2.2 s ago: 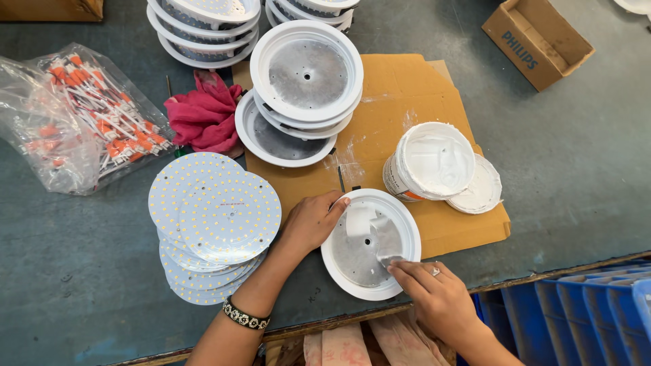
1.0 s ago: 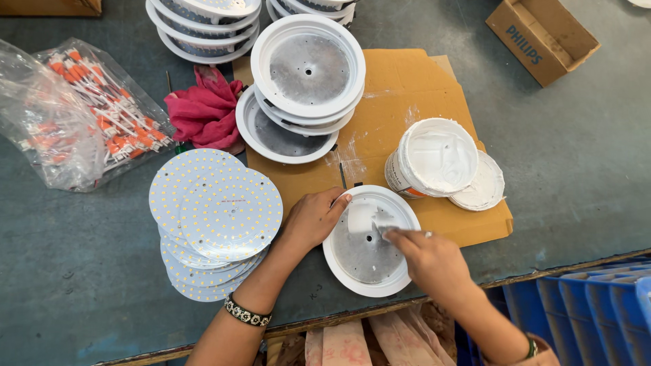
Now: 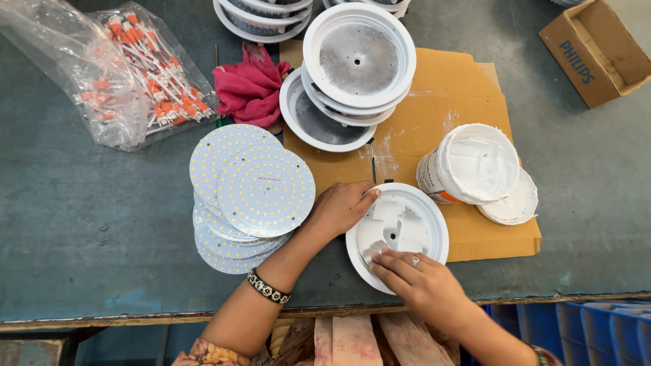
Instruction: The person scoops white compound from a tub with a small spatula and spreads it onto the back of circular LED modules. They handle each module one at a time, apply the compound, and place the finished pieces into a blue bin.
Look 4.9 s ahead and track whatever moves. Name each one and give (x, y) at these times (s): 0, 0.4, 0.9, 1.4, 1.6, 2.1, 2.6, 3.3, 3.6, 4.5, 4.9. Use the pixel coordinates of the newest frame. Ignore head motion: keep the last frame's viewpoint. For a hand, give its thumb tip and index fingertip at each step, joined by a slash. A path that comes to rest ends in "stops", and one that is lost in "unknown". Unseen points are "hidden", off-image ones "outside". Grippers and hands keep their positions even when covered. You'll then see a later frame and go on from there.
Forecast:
small metal spatula: (377, 264) (418, 272) (386, 237) (404, 226) (411, 254) (400, 273) (394, 272) (429, 265) (456, 263) (519, 284) (534, 258)
round white lamp housing: (396, 238) (398, 240) (397, 239) (396, 240) (396, 238) (394, 239) (392, 239) (391, 249) (394, 248) (378, 245) (378, 245)
circular LED board: (267, 191) (267, 191) (267, 191) (267, 191) (267, 191) (267, 191) (267, 191) (267, 191) (267, 191) (245, 189) (319, 166)
left hand: (378, 189)/(373, 194) (382, 193)/(375, 199) (380, 190)/(374, 195) (380, 192)/(376, 195) (380, 190)/(374, 195) (378, 192)/(369, 199) (375, 193)/(366, 199) (377, 208)/(367, 202) (380, 214)/(368, 191) (294, 242)/(288, 159) (327, 207)/(338, 97)
right hand: (395, 282)/(377, 262) (448, 293)/(421, 279) (408, 259)/(385, 238) (426, 242)/(406, 224) (440, 271)/(416, 249) (413, 298)/(397, 275) (409, 293)/(393, 271) (438, 278)/(429, 258) (460, 269)/(456, 253) (533, 291)/(529, 273) (546, 262)/(543, 246)

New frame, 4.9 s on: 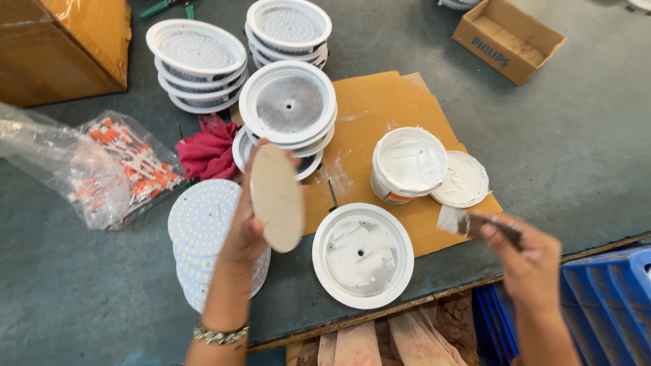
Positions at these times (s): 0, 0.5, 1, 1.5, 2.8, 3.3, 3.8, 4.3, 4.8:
small metal spatula: (476, 227) (396, 153) (408, 157) (428, 146) (435, 119) (362, 165) (347, 167) (334, 176) (327, 186)
circular LED board: (277, 197) (302, 187) (301, 188) (299, 188) (321, 199) stops
left hand: (255, 224)/(264, 141) (265, 189)/(304, 151) (260, 191)/(297, 149) (255, 191)/(298, 152) (268, 186)/(311, 160) (267, 198)/(307, 159) (285, 229)/(303, 155) (291, 231)/(304, 157) (301, 228)/(302, 158)
right hand: (485, 227)/(481, 214) (411, 158)/(397, 158) (399, 160)/(398, 160) (428, 148)/(415, 142) (444, 122)/(436, 110) (366, 170)/(358, 158) (348, 168)/(342, 158) (336, 180)/(330, 166) (330, 191)/(324, 177)

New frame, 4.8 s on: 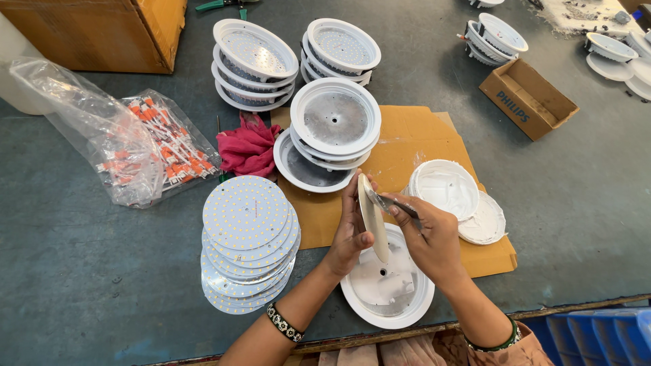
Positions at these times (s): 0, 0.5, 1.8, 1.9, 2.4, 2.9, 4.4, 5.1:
small metal spatula: (390, 203) (384, 205) (368, 225) (368, 225) (372, 240) (402, 267) (385, 256) (428, 257)
circular LED board: (372, 218) (368, 213) (361, 214) (361, 214) (359, 210) (342, 200) (379, 232) (377, 232)
left hand: (367, 240)/(357, 172) (370, 234)/(349, 172) (340, 222)/(350, 178) (339, 221)/(351, 178) (339, 216)/(345, 175) (316, 197)/(337, 170) (355, 226)/(390, 195) (353, 231)/(386, 191)
right hand: (393, 208)/(387, 194) (384, 208)/(378, 193) (380, 244)/(374, 227) (381, 247)/(375, 229) (384, 260)/(374, 239) (410, 279)/(406, 261) (402, 275)/(391, 260) (434, 267)/(430, 251)

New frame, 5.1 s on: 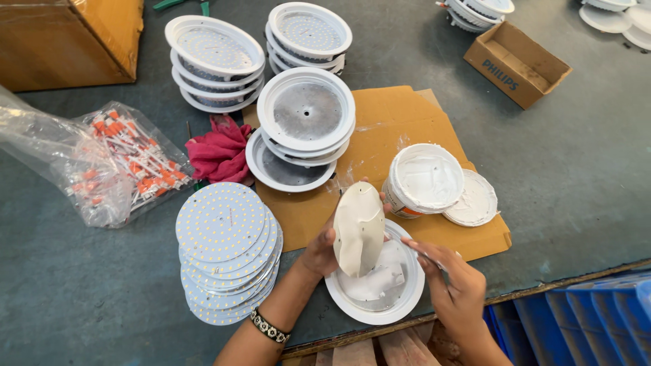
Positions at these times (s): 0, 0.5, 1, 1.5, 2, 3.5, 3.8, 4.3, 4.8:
small metal spatula: (415, 249) (395, 237) (393, 255) (399, 287) (401, 240) (391, 248) (389, 274) (419, 240) (506, 265)
circular LED board: (359, 229) (365, 235) (363, 232) (354, 225) (369, 247) (365, 246) (364, 243) (368, 248) (372, 247)
left hand: (330, 232)/(367, 183) (347, 253)/(366, 184) (361, 264)/(349, 183) (352, 256)/(338, 179) (361, 284)/(362, 192) (351, 279)/(359, 189) (350, 278)/(358, 187) (349, 279)/(363, 190) (372, 290)/(396, 209)
right hand: (422, 259)/(417, 243) (402, 250)/(397, 235) (396, 261)/(390, 247) (402, 293)/(395, 275) (403, 248)/(398, 231) (403, 265)/(399, 246) (402, 295)/(395, 275) (414, 243)/(412, 225) (519, 272)/(515, 260)

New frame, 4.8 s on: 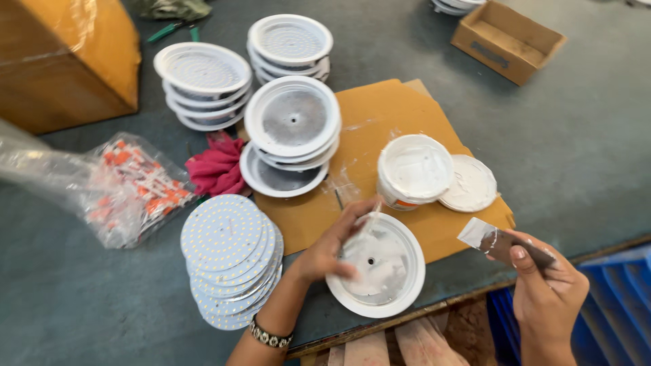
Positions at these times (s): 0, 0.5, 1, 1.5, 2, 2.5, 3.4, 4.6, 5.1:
small metal spatula: (503, 244) (532, 269) (528, 275) (546, 277) (530, 266) (521, 253) (554, 268) (496, 270) (454, 272)
round white lamp housing: (374, 264) (374, 264) (374, 264) (374, 264) (373, 265) (308, 201) (390, 60) (375, 66) (375, 66)
circular LED board: (361, 239) (380, 267) (370, 266) (374, 266) (372, 263) (310, 200) (390, 62) (375, 67) (375, 67)
round white lamp housing: (292, 116) (292, 116) (292, 116) (292, 116) (292, 116) (292, 116) (292, 116) (303, 246) (379, 269)
left hand: (360, 280)/(384, 199) (387, 296)/(396, 246) (366, 294)/(385, 263) (331, 243)/(316, 224) (334, 254)/(328, 251) (263, 188)/(267, 177) (396, 57)/(371, 43) (298, 248)/(297, 228) (348, 256)/(337, 236)
right hand: (517, 250)/(513, 238) (543, 273)/(539, 261) (541, 279)/(536, 266) (563, 280)/(552, 268) (548, 270)/(536, 259) (540, 255)/(525, 244) (545, 237)/(534, 229) (513, 273)/(503, 260) (464, 268)/(456, 258)

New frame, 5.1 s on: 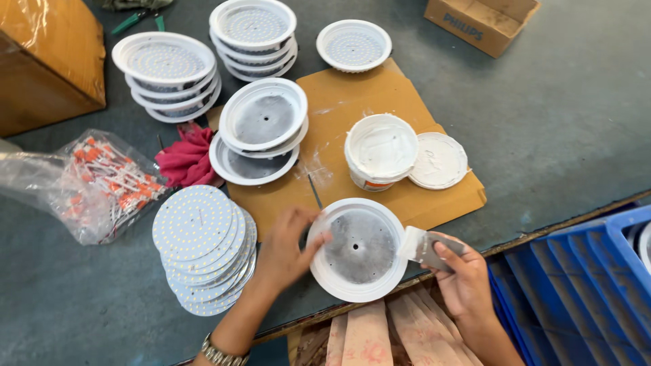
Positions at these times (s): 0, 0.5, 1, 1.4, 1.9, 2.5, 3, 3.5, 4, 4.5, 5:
small metal spatula: (431, 248) (396, 234) (351, 224) (355, 235) (401, 142) (380, 151) (390, 155) (426, 150) (403, 216) (346, 222) (343, 248)
left hand: (323, 238)/(313, 219) (342, 215)/(340, 224) (343, 209)/(349, 209) (339, 208)/(345, 208) (338, 210)/(342, 211) (336, 210)/(342, 211) (334, 211)/(340, 211) (334, 210)/(338, 213) (336, 210)/(342, 213) stops
right hand: (441, 244)/(434, 234) (398, 234)/(392, 224) (362, 236)/(349, 222) (365, 257)/(348, 242) (405, 149)/(397, 135) (385, 153)/(377, 154) (393, 158)/(378, 149) (434, 150)/(430, 141) (405, 219)/(398, 207) (360, 235)/(345, 220) (361, 266)/(342, 249)

